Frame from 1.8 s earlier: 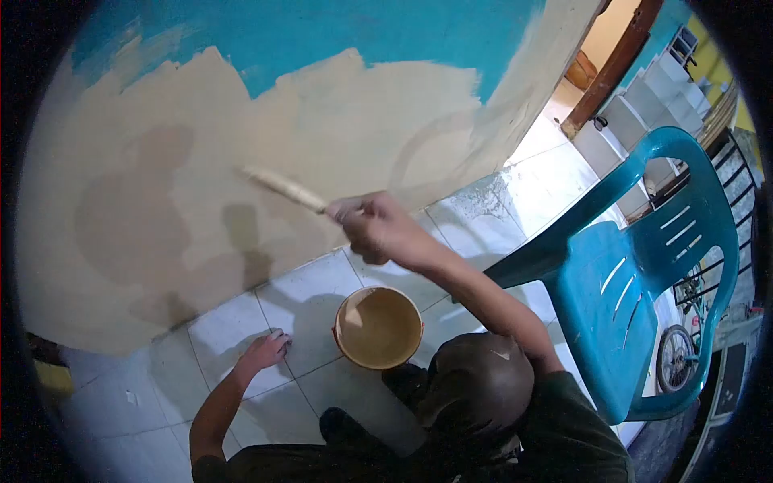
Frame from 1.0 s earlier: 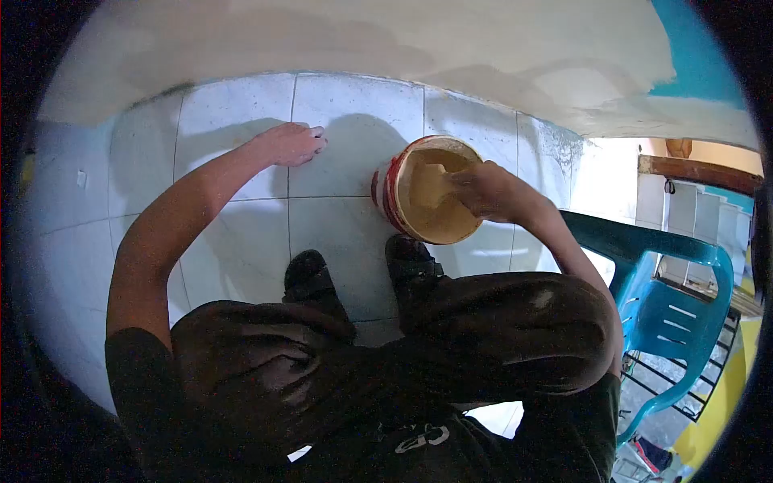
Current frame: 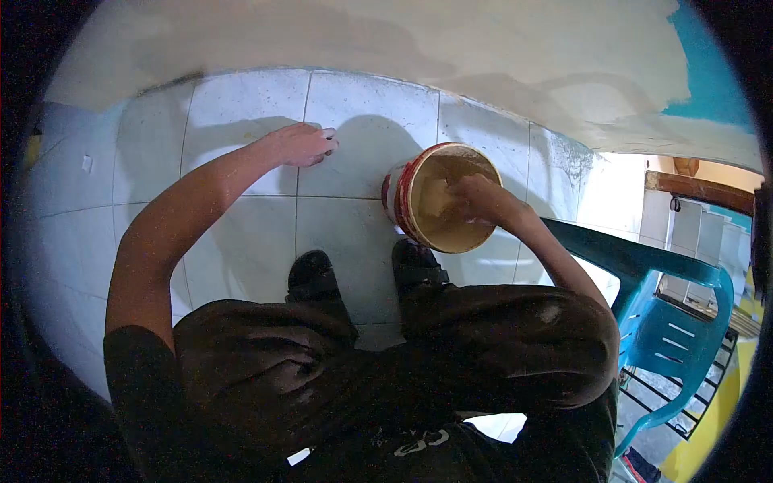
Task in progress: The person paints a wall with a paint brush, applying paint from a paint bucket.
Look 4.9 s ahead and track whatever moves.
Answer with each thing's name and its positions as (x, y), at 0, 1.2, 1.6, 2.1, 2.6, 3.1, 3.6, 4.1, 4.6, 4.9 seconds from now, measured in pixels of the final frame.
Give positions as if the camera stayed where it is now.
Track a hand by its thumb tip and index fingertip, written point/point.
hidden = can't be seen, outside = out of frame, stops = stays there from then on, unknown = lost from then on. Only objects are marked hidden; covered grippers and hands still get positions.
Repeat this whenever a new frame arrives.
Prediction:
wide paint brush: (440, 198) (442, 195) (477, 188) (496, 211) (619, 74) hidden hidden outside hidden hidden
left hand: (318, 156)/(324, 150) (314, 157)/(323, 149) (312, 157)/(317, 150) (312, 163)/(324, 155) (288, 169)/(297, 164) (305, 159)/(315, 152) (306, 152)/(314, 144) stops
right hand: (458, 207)/(450, 198) (462, 204)/(457, 200) (501, 215)/(497, 185) (519, 239)/(498, 250) (609, 138)/(612, 112) unknown

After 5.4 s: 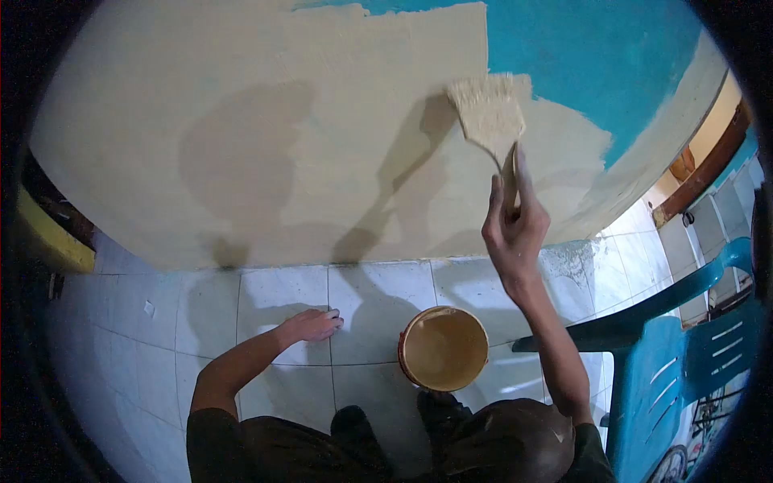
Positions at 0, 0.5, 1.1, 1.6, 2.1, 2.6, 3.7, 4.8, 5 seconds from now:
wide paint brush: (494, 123) (495, 158) (486, 170) (464, 176) (475, 186) (531, 45) (535, 81) (546, 119) (554, 60)
right hand: (497, 185)/(519, 145) (497, 210)/(515, 171) (489, 220)/(506, 182) (463, 218)/(483, 185) (478, 238)/(503, 202) (540, 111)/(562, 65) (544, 143)/(559, 103) (547, 172)/(568, 138) (558, 122)/(575, 87)

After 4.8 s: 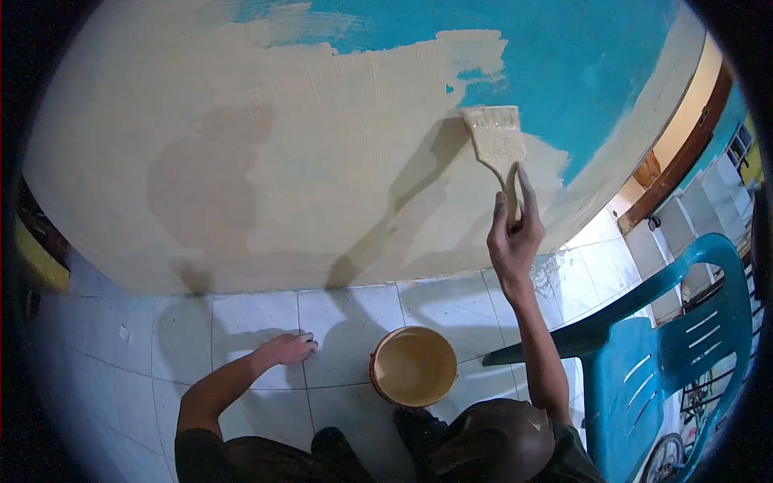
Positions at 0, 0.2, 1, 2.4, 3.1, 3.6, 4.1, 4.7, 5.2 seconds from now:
wide paint brush: (500, 147) (507, 92) (531, 118) (486, 93) (507, 119) (506, 141) (500, 129) (516, 113) (520, 131)
right hand: (502, 196)/(521, 163) (509, 151)/(527, 116) (554, 165)/(519, 157) (509, 131)/(498, 155) (527, 161)/(501, 159) (520, 177)/(498, 174) (515, 165)/(491, 163) (534, 154)/(507, 152) (526, 180)/(509, 182)

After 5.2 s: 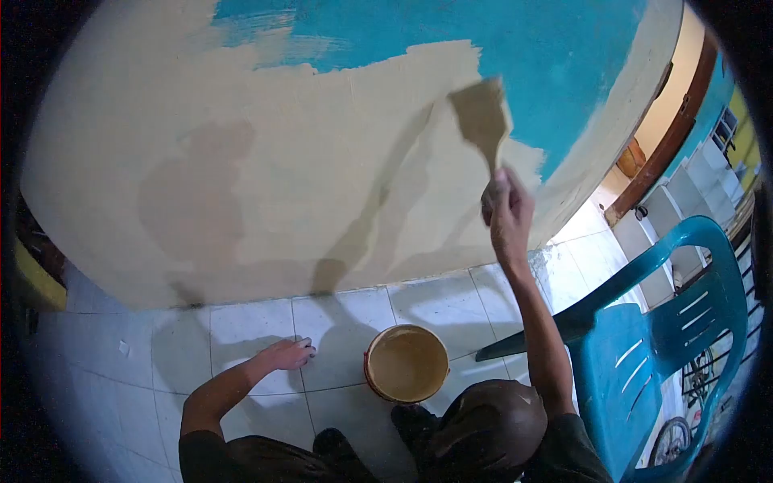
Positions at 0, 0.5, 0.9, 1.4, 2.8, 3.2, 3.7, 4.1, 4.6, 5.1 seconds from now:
wide paint brush: (486, 126) (440, 169) (476, 105) (504, 75) (497, 135) (453, 275) (407, 363) (406, 362) (417, 355) (439, 368)
left hand: (307, 361)/(313, 355) (310, 357)/(314, 350) (310, 358)/(314, 352) (309, 362)/(314, 354) (304, 360)/(307, 355) (310, 367)/(315, 361) (305, 369)/(309, 364) (307, 367)/(310, 362) (307, 368)/(312, 360) (322, 382)/(325, 376)
right hand: (494, 170)/(479, 173) (459, 211)/(455, 173) (485, 153)/(487, 120) (508, 129)/(516, 91) (500, 185)/(502, 149) (480, 301)/(475, 278) (431, 359)/(422, 355) (429, 359)/(418, 356) (441, 360)/(435, 353) (465, 376)/(455, 381)

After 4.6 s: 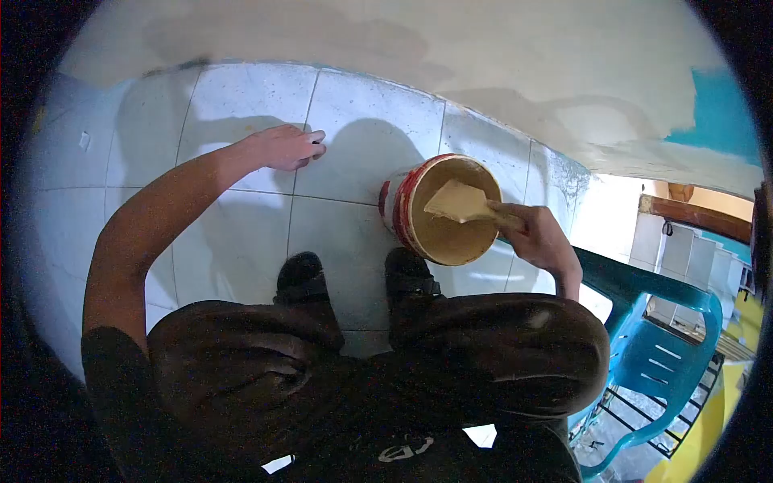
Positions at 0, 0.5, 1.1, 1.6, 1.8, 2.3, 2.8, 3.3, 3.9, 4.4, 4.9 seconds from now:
wide paint brush: (470, 205) (480, 233) (507, 219) (522, 214) (513, 213) (517, 227) (715, 166) hidden (696, 115) (700, 111) (740, 143)
red and white paint bucket: (440, 210) (440, 210) (476, 200) (497, 191) stops
left hand: (302, 161)/(313, 152) (319, 187)/(325, 179) (411, 259)/(418, 203) (364, 172)/(363, 178) (335, 165)/(346, 159) (363, 192)/(369, 190) (341, 183)/(350, 181) (355, 184)/(368, 181) (344, 184)/(356, 182) (342, 184)/(355, 180) outside
right hand: (498, 230)/(492, 215) (505, 260)/(489, 258) (512, 251)/(495, 262) (524, 244)/(509, 259) (516, 238)/(502, 256) (513, 251)/(501, 271) (700, 190)/(685, 179) (728, 125)/(718, 132) (691, 129)/(681, 135) (692, 128)/(685, 131) (733, 150)/(711, 139)

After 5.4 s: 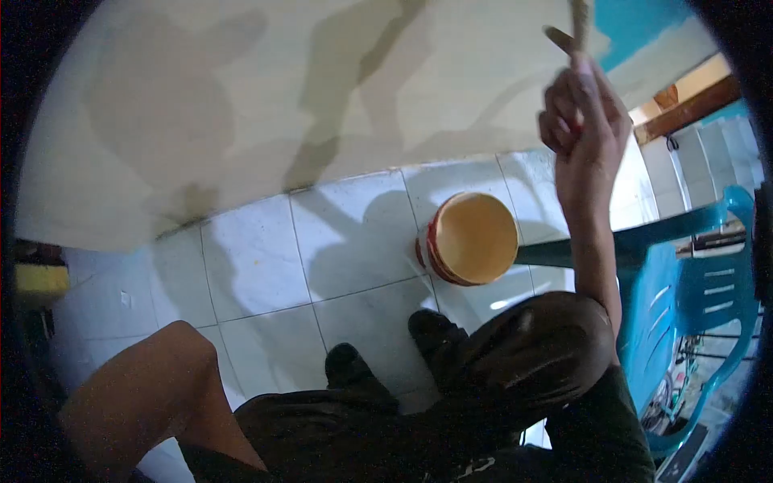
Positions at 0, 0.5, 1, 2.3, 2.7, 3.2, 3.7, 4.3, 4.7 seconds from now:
wide paint brush: (581, 24) outside (595, 16) outside (604, 1) outside (555, 4) (561, 41) (559, 44)
left hand: (132, 270)/(126, 249) (59, 279)/(57, 247) unknown
right hand: (583, 61)/(552, 38) (573, 21)/(542, 8) (590, 63)/(570, 67) (598, 11)/(597, 11) (596, 51)/(606, 31) (563, 53)/(564, 12) (562, 56)/(565, 19) (568, 89)/(572, 51) (561, 98)/(565, 62)

